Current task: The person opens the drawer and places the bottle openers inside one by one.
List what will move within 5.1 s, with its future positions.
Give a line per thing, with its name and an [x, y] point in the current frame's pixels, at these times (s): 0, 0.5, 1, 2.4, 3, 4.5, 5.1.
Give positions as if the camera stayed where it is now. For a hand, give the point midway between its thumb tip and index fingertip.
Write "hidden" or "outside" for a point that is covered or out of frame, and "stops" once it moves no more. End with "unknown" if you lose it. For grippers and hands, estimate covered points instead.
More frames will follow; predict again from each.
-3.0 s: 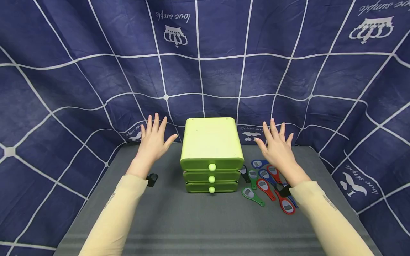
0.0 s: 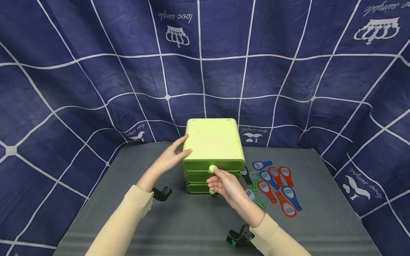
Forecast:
green plastic drawer with round knob: [213, 165] [213, 171] [213, 177] [213, 183] stops
right hand: [208, 170] [208, 180] [208, 193] [216, 219] [252, 203] [256, 204] [257, 201]

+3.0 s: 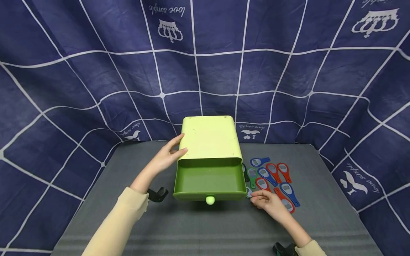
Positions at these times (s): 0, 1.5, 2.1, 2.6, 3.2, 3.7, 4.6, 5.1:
green bottle opener: [250, 194] [252, 195] [254, 194] [264, 171] [243, 154] [221, 166] [212, 184] [212, 184]
right hand: [250, 201] [254, 201] [255, 199] [264, 174] [244, 157] [221, 169] [211, 185] [210, 184]

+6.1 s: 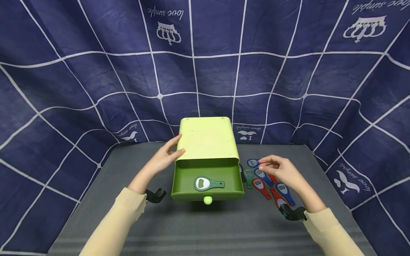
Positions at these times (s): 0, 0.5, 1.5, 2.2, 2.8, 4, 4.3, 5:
blue bottle opener: [284, 192] [284, 192] [284, 192] [285, 192] [281, 186] [228, 165] [214, 173] [210, 177]
right hand: [258, 167] [278, 182] [287, 192] [290, 196] [284, 188] [228, 166] [214, 174] [209, 176]

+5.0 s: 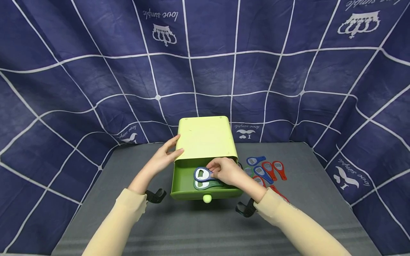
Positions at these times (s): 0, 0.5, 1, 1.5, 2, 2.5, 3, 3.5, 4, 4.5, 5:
blue bottle opener: [208, 176] [208, 177] [199, 175] stops
red bottle opener: [280, 199] [280, 199] [280, 199] [280, 199] [280, 199] [280, 199] [279, 199] [279, 199] [279, 198] [277, 194] [265, 174]
right hand: [207, 175] [208, 174] [225, 166] [251, 161] [267, 175] [279, 194] [281, 199] [280, 200] [280, 201] [280, 194] [268, 172]

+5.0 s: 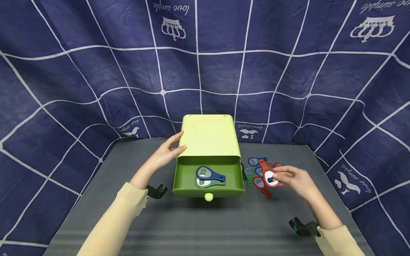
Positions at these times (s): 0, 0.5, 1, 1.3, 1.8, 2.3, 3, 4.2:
red bottle opener: [269, 175] [246, 160] [223, 167] [218, 175] [208, 175] [207, 174] [213, 173] [213, 173]
right hand: [272, 174] [250, 158] [225, 166] [217, 173] [207, 173] [207, 172] [217, 178] [202, 208]

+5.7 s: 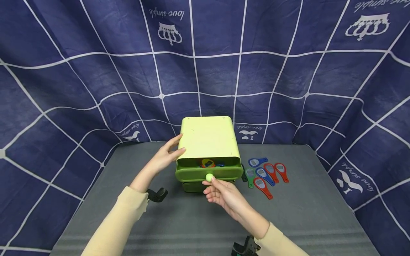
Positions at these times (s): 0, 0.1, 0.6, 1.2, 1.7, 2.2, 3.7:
right hand: [204, 182] [204, 179] [203, 170] [203, 171] [203, 176] [206, 185] [205, 184]

